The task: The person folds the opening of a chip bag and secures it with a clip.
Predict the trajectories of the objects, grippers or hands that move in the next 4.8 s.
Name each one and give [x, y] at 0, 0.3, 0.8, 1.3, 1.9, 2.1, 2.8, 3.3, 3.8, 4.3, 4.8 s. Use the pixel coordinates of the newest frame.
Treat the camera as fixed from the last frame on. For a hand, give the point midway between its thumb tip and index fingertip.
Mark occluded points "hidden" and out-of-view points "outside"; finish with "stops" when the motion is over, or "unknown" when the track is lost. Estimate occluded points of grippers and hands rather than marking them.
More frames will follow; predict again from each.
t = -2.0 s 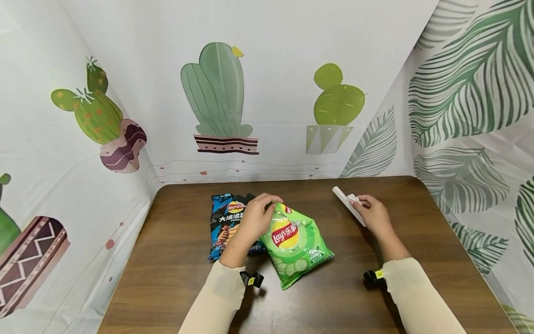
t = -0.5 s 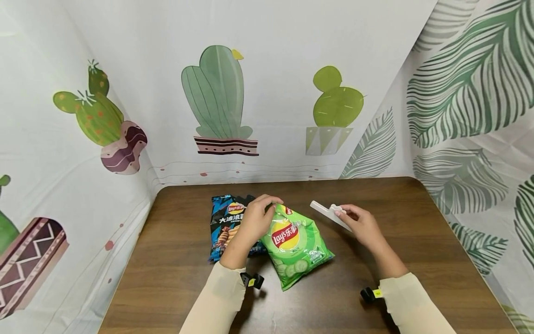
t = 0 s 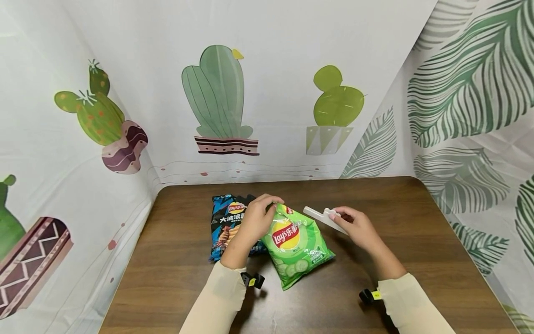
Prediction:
white bag clip: [325, 219] [324, 219] [324, 220] [322, 221] [318, 222] [317, 221] [313, 220] [312, 219] [308, 217] [305, 216] [303, 215]
right hand: [334, 216] [333, 215] [333, 214] [332, 216] [327, 217] [325, 216] [322, 215] [320, 214] [316, 212] [314, 211] [312, 211]

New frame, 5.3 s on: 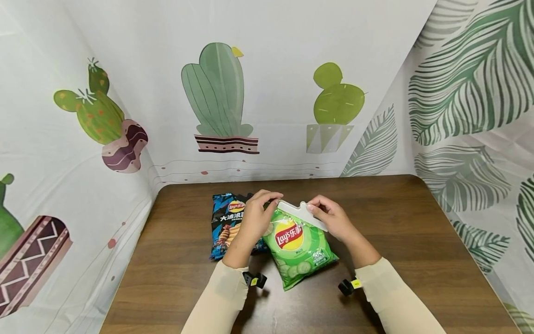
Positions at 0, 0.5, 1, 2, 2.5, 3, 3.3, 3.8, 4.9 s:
green Lay's chip bag: [297, 244] [297, 244] [296, 244] [296, 243] [296, 240] [296, 238] [296, 235] [299, 232] [302, 225]
white bag clip: [302, 213] [301, 213] [301, 213] [302, 213] [305, 212] [308, 211] [311, 210] [315, 210] [318, 206]
left hand: [283, 198] [283, 198] [283, 196] [268, 189] [257, 187] [258, 193] [261, 197] [270, 207] [283, 225]
right hand: [311, 209] [309, 209] [309, 209] [310, 209] [314, 207] [317, 206] [319, 205] [323, 205] [327, 203]

